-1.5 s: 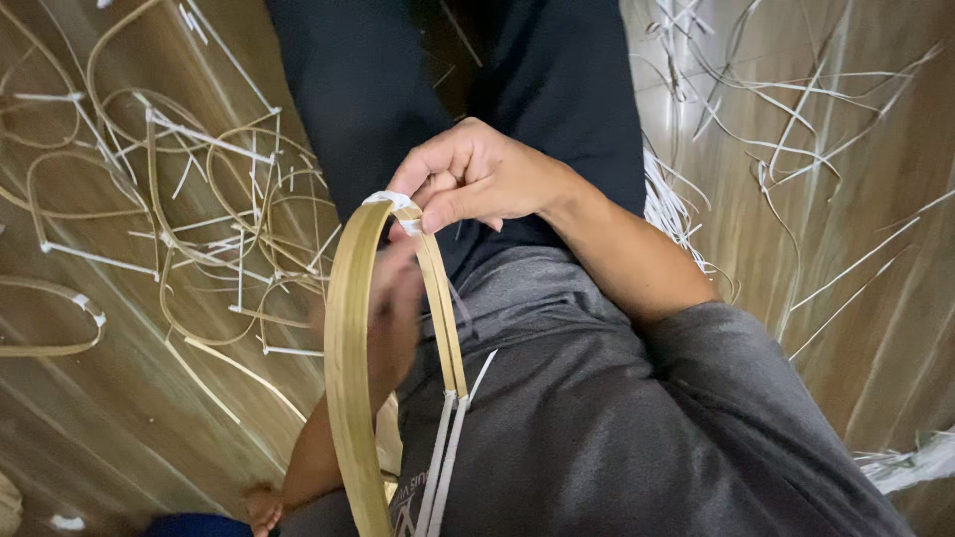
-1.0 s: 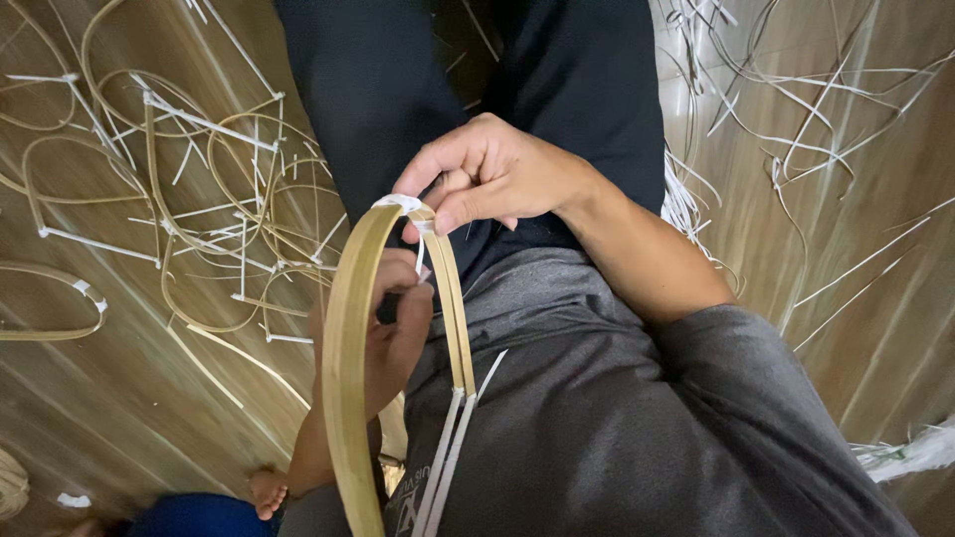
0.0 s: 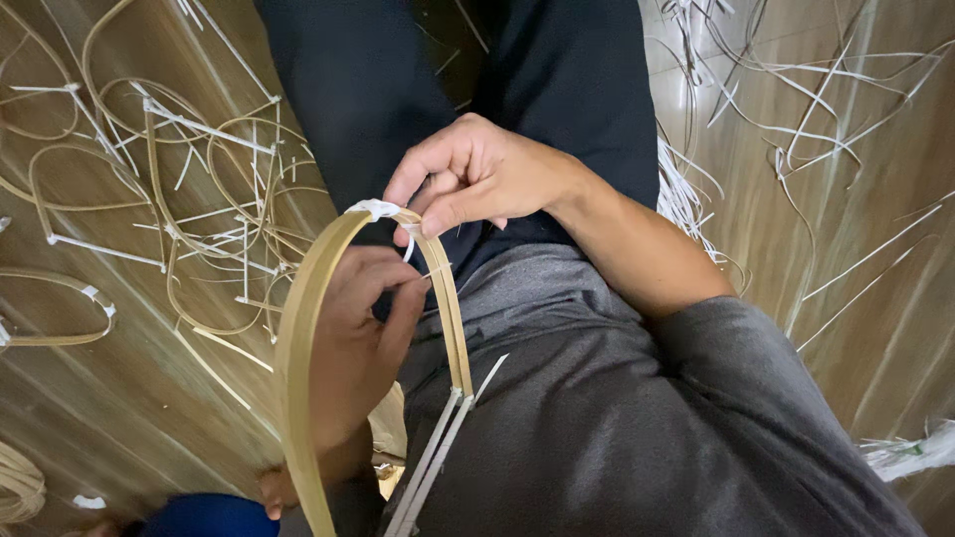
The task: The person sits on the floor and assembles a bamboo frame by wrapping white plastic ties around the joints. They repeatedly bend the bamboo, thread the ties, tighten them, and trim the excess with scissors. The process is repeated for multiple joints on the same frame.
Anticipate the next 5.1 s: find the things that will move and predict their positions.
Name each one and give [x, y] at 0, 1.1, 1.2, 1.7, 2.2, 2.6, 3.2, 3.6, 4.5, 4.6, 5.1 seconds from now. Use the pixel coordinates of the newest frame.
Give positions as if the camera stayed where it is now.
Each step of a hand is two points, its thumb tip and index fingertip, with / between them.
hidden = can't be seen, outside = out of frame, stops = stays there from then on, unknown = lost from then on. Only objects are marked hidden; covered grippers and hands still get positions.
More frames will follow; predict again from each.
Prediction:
bent bamboo frame with white bindings: [337, 245] [348, 230] [348, 230] [343, 232] [342, 229] [347, 224] [350, 224] [343, 222] [308, 219] [308, 218] [358, 287]
short white plastic tie: [410, 251] [407, 239] [412, 235] [408, 233] [409, 222] [416, 239] [421, 236] [360, 203] [376, 214] [378, 211] [303, 143]
left hand: [424, 278]/[417, 275] [422, 267]/[409, 261] [422, 258]/[407, 250] [422, 240]/[414, 234] [412, 232]/[408, 222] [402, 216]/[389, 206] [396, 227]/[390, 221] [295, 178]/[274, 168] [308, 184]/[295, 188] [302, 180]/[295, 187] [383, 206]/[388, 198]
right hand: [424, 227]/[386, 208] [429, 218]/[395, 197] [427, 218]/[393, 195] [422, 220]/[385, 195] [422, 212]/[384, 182] [421, 218]/[374, 165] [422, 220]/[374, 169] [426, 218]/[382, 163] [405, 239]/[383, 224] [403, 241]/[377, 222] [399, 265]/[362, 199]

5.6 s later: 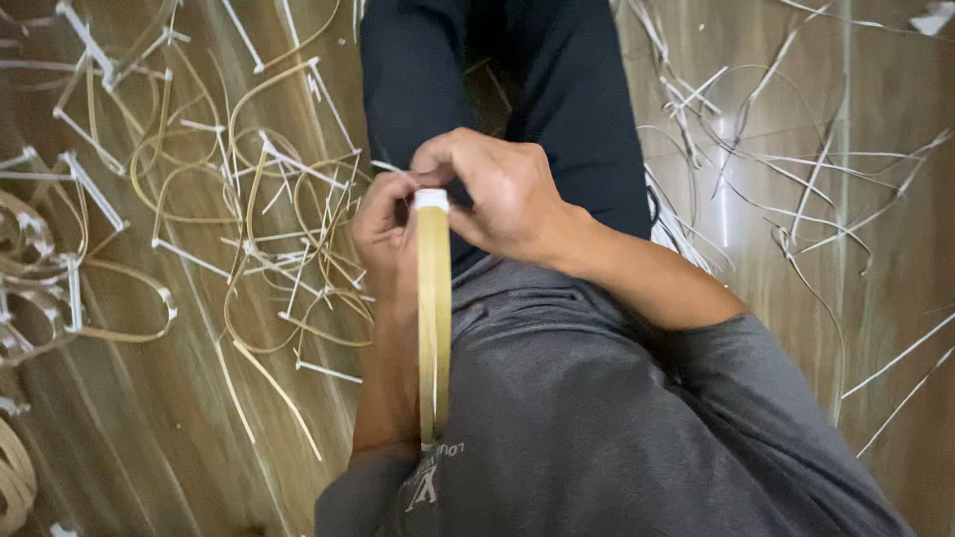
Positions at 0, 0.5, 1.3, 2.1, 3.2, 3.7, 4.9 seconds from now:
bent bamboo frame with white bindings: [433, 283] [420, 283] [473, 311] [467, 365] [452, 307] [499, 379] [346, 116]
short white plastic tie: [391, 169] [407, 170] [372, 338] [417, 381] [407, 339] [541, 341] [252, 57]
left hand: [434, 194]/[428, 184] [444, 203]/[444, 194] [402, 362]/[432, 351] [451, 404]/[449, 401] [431, 353]/[417, 339] [396, 367]/[422, 353] [297, 129]/[308, 102]
right hand: [428, 197]/[426, 163] [429, 196]/[443, 169] [508, 321]/[478, 249] [511, 381]/[512, 384] [495, 315]/[481, 315] [661, 368]/[623, 365] [448, 246]/[437, 204]

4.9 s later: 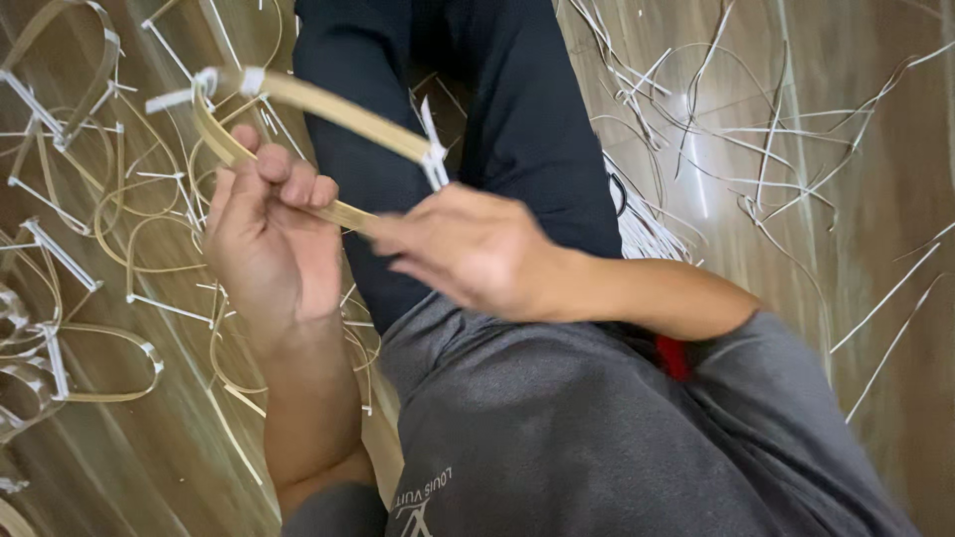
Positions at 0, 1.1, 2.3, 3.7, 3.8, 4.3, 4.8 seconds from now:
bent bamboo frame with white bindings: [284, 142] [148, 108] [369, 223] [373, 232] stops
short white plastic tie: [182, 97] outside [311, 149] [302, 157] stops
long white plastic tie: hidden hidden [675, 150] hidden hidden hidden [709, 133]
left hand: [240, 161]/[246, 133] [49, 223]/[84, 207] [288, 277]/[325, 295] [289, 293]/[320, 302] [291, 296]/[317, 305] [276, 293]/[314, 307] [291, 293]/[318, 301]
right hand: [403, 253]/[383, 214] [532, 107]/[540, 82] [689, 149]/[691, 142] [709, 152]/[715, 142] [708, 157]/[715, 143] [703, 207]/[698, 201] [721, 135]/[731, 118]

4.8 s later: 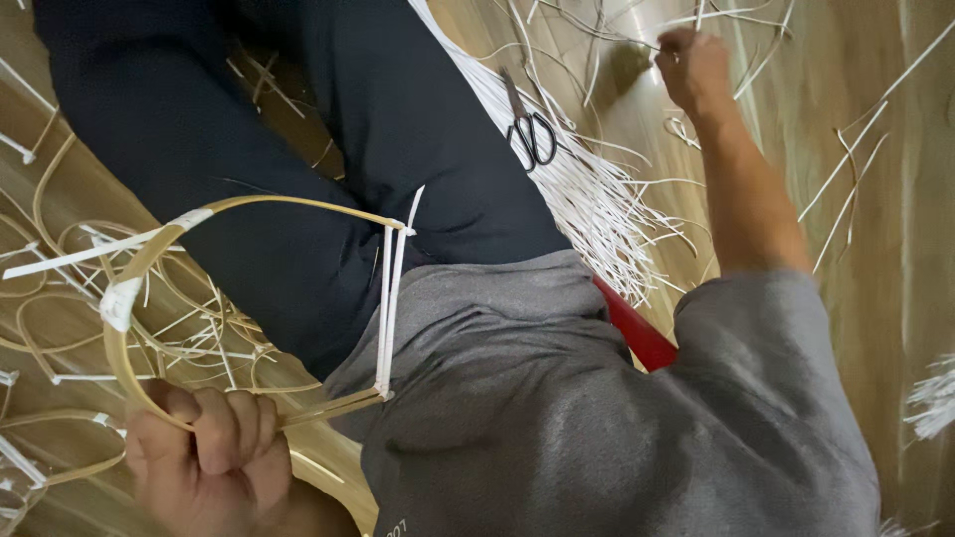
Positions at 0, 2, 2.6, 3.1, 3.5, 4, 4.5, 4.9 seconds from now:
bent bamboo frame with white bindings: [239, 298] [181, 292] [197, 262] [21, 277] [35, 278] [181, 273] [152, 286] [189, 264]
short white plastic tie: [93, 252] [15, 242] [78, 191] outside outside [86, 234] [33, 233] [107, 211]
long white plastic tie: [619, 37] hidden [13, 354] [219, 312] [235, 242] [356, 236] [227, 384] [239, 366]
left hand: [156, 409]/[189, 414] [123, 433]/[167, 432] [229, 366]/[259, 353] [62, 368]/[119, 372] [93, 380]/[150, 384] [212, 381]/[255, 374] [172, 418]/[217, 372] [218, 368]/[243, 368]
right hand: [633, 38]/[641, 13] [558, 192]/[537, 104] [267, 385]/[268, 364] [412, 244]/[412, 230] [408, 199]/[398, 154] [254, 425]/[199, 442] [258, 391]/[229, 385] [248, 378]/[243, 359]

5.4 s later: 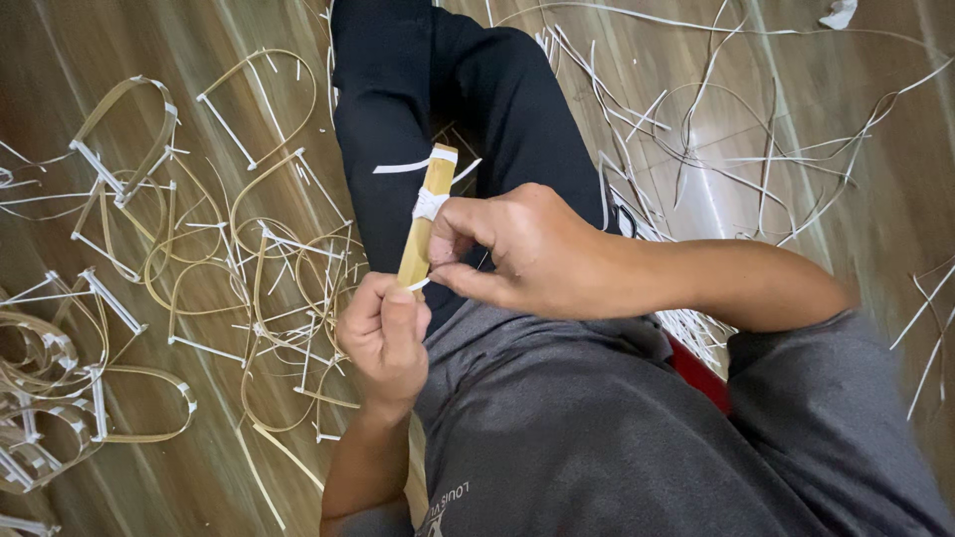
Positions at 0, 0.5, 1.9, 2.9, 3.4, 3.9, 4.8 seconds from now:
bent bamboo frame with white bindings: [427, 218] [436, 228] [421, 196] [398, 191] [119, 143] [381, 163] [408, 163]
short white plastic tie: [403, 167] [412, 172] [412, 142] [362, 149] outside [340, 120] [411, 106]
long white plastic tie: [425, 282] [441, 262] [433, 229] [302, 300] [357, 149] [409, 238] [348, 233]
left hand: [397, 289]/[416, 305] [392, 295]/[413, 315] [406, 276]/[425, 277] [367, 273]/[376, 280] [114, 209]/[126, 234] [366, 233]/[374, 257] [412, 246]/[413, 241]
right hand: [448, 279]/[452, 254] [462, 247]/[474, 232] [454, 289]/[452, 222] [444, 258]/[452, 252] [595, 242]/[570, 225] [427, 254]/[428, 243] [473, 246]/[447, 189]

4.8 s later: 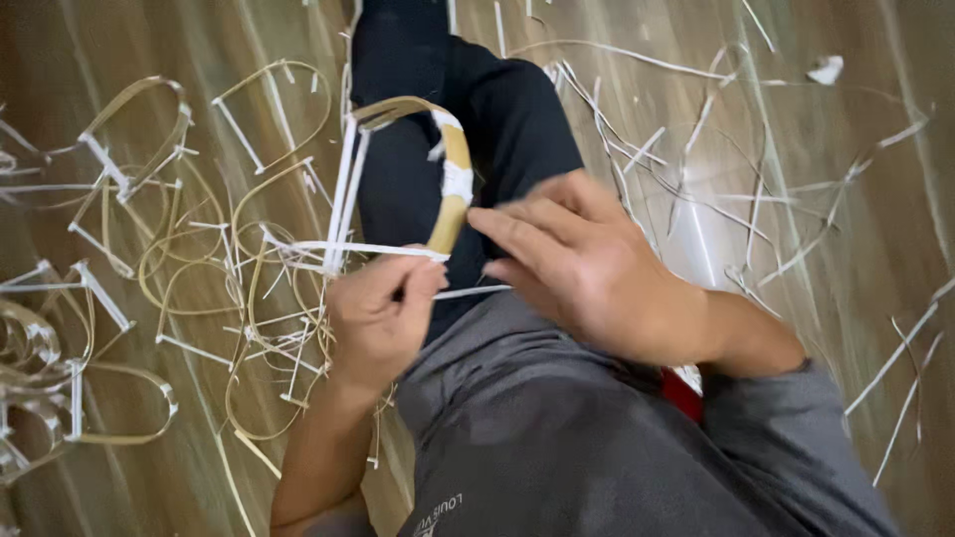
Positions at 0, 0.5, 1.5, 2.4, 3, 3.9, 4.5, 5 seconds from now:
bent bamboo frame with white bindings: [433, 186] [375, 157] [178, 166] [480, 253] [439, 169] [405, 174] [291, 154] [387, 147]
short white plastic tie: [440, 134] [376, 88] [81, 119] [474, 194] [491, 151] [369, 124] [237, 96] [366, 91]
long white plastic tie: [373, 249] [372, 294] [399, 191] [403, 285] [418, 273] [362, 249] [436, 193] [441, 224]
left hand: [430, 265]/[431, 260] [427, 235]/[418, 235] [137, 227]/[166, 227] [418, 306]/[440, 314] [452, 292]/[454, 279] [381, 254]/[394, 264] [293, 207]/[300, 236] [395, 213]/[384, 239]
right hand: [493, 269]/[474, 214] [430, 327]/[406, 311] [574, 110]/[573, 130] [401, 273]/[394, 261] [452, 308]/[431, 258] [426, 277]/[429, 251] [533, 191]/[534, 166] [503, 326]/[469, 284]

